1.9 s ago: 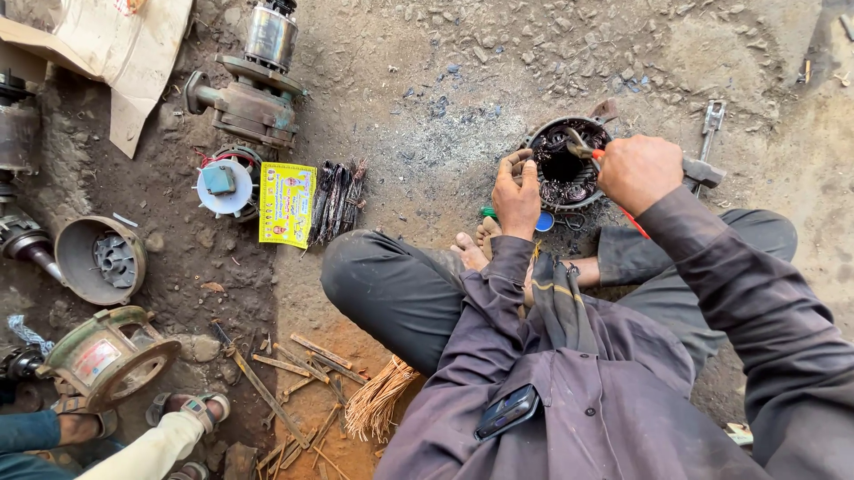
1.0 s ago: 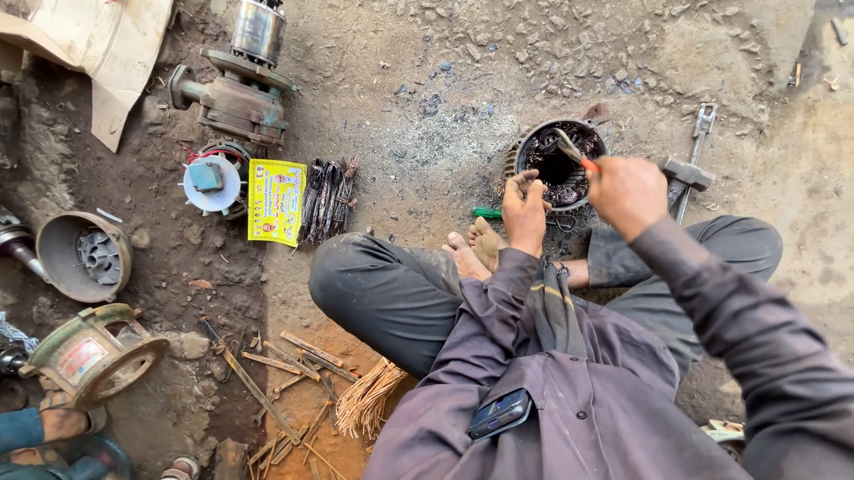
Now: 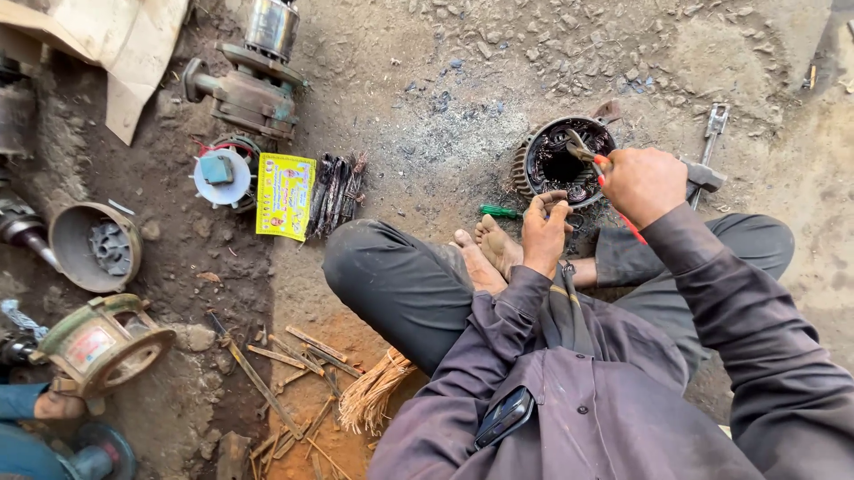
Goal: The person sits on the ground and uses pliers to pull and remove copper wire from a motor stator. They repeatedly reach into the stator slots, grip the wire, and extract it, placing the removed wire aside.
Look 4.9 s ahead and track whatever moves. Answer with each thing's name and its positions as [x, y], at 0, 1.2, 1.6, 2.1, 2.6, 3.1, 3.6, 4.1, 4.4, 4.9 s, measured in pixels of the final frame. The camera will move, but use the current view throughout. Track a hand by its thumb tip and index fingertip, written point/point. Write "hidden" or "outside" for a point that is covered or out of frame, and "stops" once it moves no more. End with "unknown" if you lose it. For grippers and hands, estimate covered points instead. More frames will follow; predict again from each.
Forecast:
red-handled cutting pliers: [596, 161] [588, 167] [582, 182] [587, 178] [579, 183] [598, 183] [606, 173] stops
left hand: [563, 204]/[564, 196] [571, 205]/[571, 198] [573, 206]/[574, 200] [570, 205]/[586, 216] [577, 190]/[628, 190] [592, 180]/[624, 198] [607, 181]/[635, 195] [606, 177]/[629, 195] [605, 181]/[630, 204] [589, 191]/[628, 204]
right hand: [600, 161]/[615, 175] [594, 183]/[601, 181] [588, 212]/[595, 193] [607, 194]/[616, 196] [574, 203]/[595, 204] [606, 227]/[610, 215] [616, 203]/[626, 219] [618, 195]/[632, 219] [603, 206]/[611, 213] [601, 193]/[620, 210]

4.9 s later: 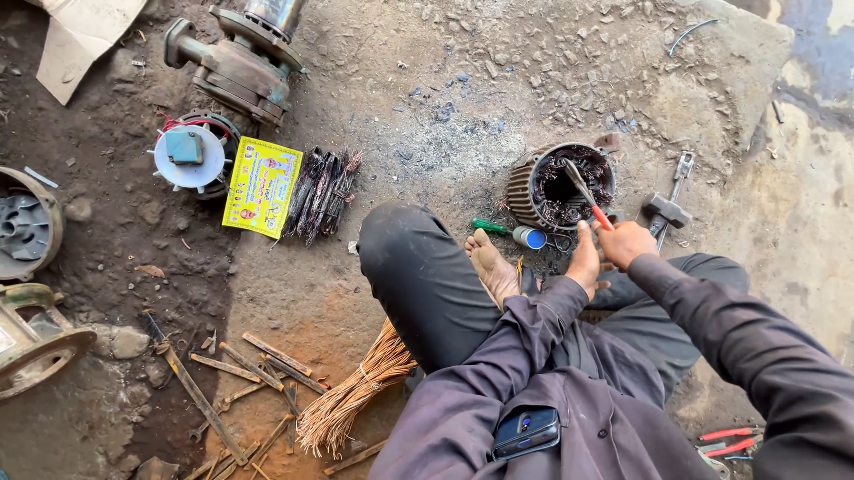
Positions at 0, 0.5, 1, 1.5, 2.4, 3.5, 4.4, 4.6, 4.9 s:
red-handled cutting pliers: [592, 204] [592, 239] [586, 249] [588, 244] [584, 241] [589, 211] [582, 213] stops
left hand: [583, 217]/[611, 233] [575, 207]/[564, 197] [563, 164]/[585, 133] [570, 164]/[597, 125] [572, 169]/[563, 109] [511, 159]/[506, 141] [523, 154]/[517, 136] [522, 152]/[517, 134] [527, 161]/[524, 144]
right hand: [592, 220]/[605, 238] [578, 251]/[568, 260] [578, 264]/[579, 256] [580, 259]/[579, 253] [576, 259]/[578, 251] [597, 219]/[595, 208] [584, 228]/[587, 212] [560, 233]/[573, 213] [592, 215]/[584, 205]

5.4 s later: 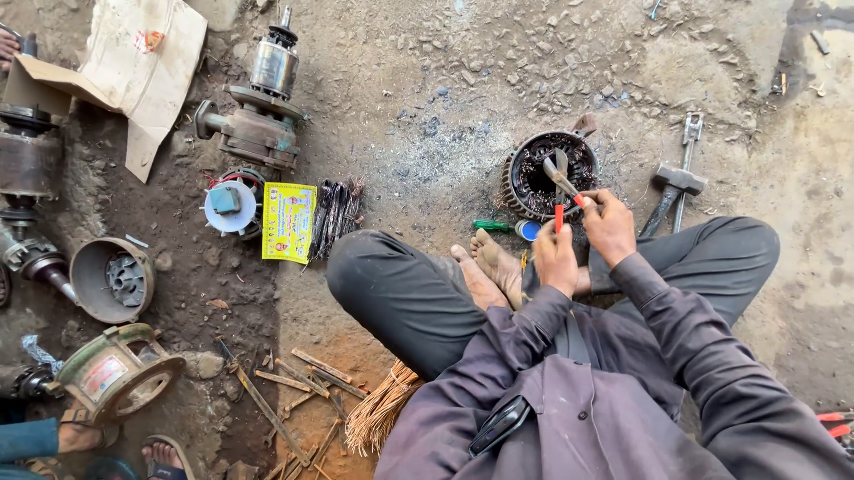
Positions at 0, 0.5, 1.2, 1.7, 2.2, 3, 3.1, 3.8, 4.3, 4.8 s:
red-handled cutting pliers: [564, 193] [565, 195] [584, 194] [590, 197] [598, 203] [579, 218] [579, 218] [575, 219] [576, 216] [580, 201]
left hand: [567, 228]/[553, 221] [557, 202]/[596, 197] [565, 198]/[619, 213] [606, 199]/[620, 217] [612, 216]/[597, 227] [547, 160]/[540, 150] [547, 157]/[540, 150] [550, 153]/[543, 149] [548, 122]/[550, 121] [554, 209]/[559, 212]
right hand: [586, 198]/[583, 194] [566, 209]/[573, 199] [592, 232]/[599, 237] [603, 224]/[614, 246] [580, 227]/[578, 229] [566, 236]/[574, 222] [566, 236]/[573, 222] [564, 237]/[573, 222] [568, 240]/[577, 226] [593, 218]/[593, 208]

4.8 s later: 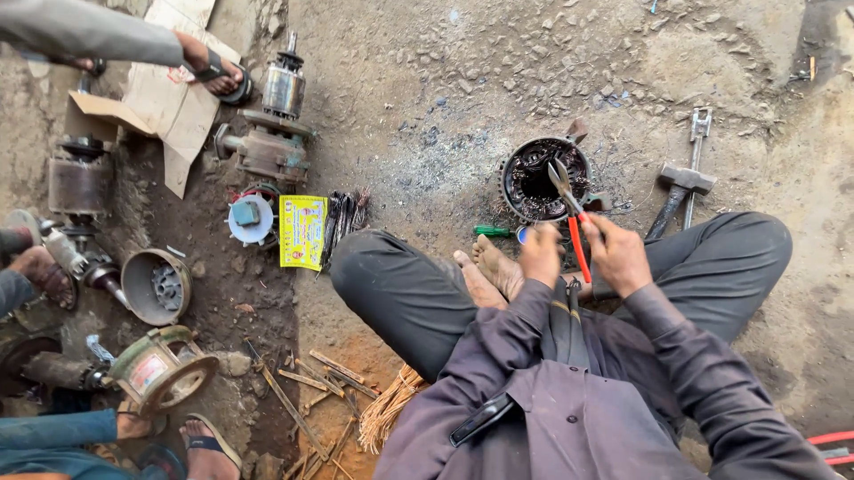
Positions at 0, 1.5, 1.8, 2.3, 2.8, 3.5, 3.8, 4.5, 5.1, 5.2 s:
red-handled cutting pliers: [572, 207] [558, 206] [556, 206] [560, 207] [557, 202] [550, 201] [559, 198] [570, 203] [588, 236] [585, 233]
left hand: [547, 215]/[555, 218] [564, 232]/[576, 237] [568, 229]/[568, 230] [567, 232]/[570, 231] [565, 228]/[569, 228] [539, 207]/[573, 201] [554, 206]/[586, 216] [558, 208]/[586, 214] [538, 177]/[527, 146] [539, 174]/[539, 133]
right hand: [585, 224]/[587, 213] [564, 211]/[568, 203] [557, 221]/[562, 208] [564, 218]/[569, 207] [557, 213]/[562, 202] [543, 217]/[555, 207] [559, 223]/[587, 193] [575, 235]/[587, 244] [577, 268]/[578, 255] [575, 266]/[580, 250]

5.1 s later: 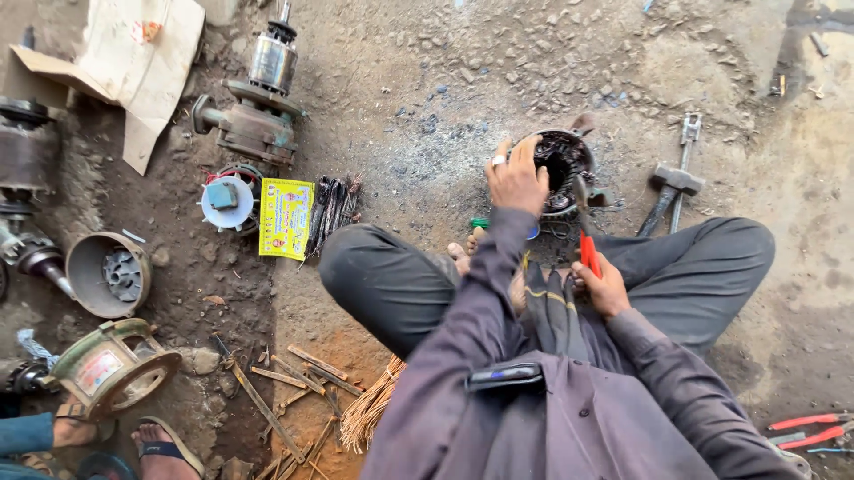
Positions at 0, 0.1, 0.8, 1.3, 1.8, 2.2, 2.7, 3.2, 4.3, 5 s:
red-handled cutting pliers: [586, 231] [583, 228] [610, 222] [600, 220] [574, 221] [571, 191] [571, 189] [564, 190] [567, 184] [578, 176]
left hand: [545, 169]/[538, 136] [545, 166]/[549, 125] [541, 165]/[544, 116] [551, 147]/[545, 93] [535, 103]/[521, 81] [535, 151]/[506, 121] [537, 154]/[502, 108] stops
right hand: [574, 262]/[574, 250] [574, 260]/[576, 244] [593, 253]/[593, 241] [586, 253]/[588, 240] [588, 250]/[591, 233] [584, 204]/[585, 199] [584, 192]/[586, 191] [570, 202]/[573, 193] [571, 198]/[577, 191] [575, 203]/[587, 202]

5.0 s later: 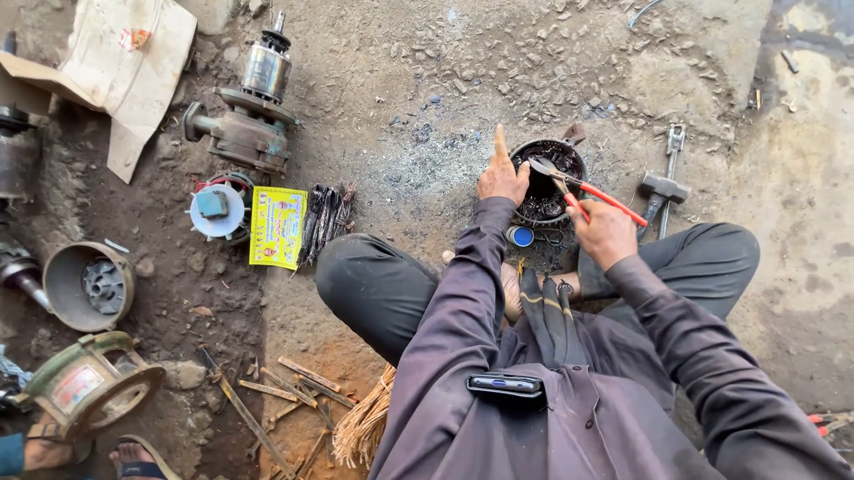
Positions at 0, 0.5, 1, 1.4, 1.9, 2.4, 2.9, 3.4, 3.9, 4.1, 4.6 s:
red-handled cutting pliers: [570, 185] [570, 184] [573, 174] [574, 175] [583, 188] [586, 223] [585, 222] [582, 223] [586, 223] [578, 227] [565, 218]
left hand: [527, 163]/[491, 120] [507, 148]/[479, 121] [503, 145]/[474, 122] [502, 146]/[475, 124] [500, 143]/[485, 116] [537, 146]/[534, 116] [539, 130]/[534, 105] [559, 136]/[545, 170] [578, 184]/[573, 183] [569, 194]/[555, 199] [489, 134]/[492, 119]
right hand: [568, 211]/[580, 211] [569, 208]/[584, 214] [582, 184]/[592, 185] [594, 206]/[610, 194] [588, 214]/[597, 220] [580, 251]/[583, 251] [579, 250]/[583, 246] [579, 253]/[575, 247] [580, 260]/[562, 257] [577, 263]/[559, 261] [569, 247]/[569, 264]

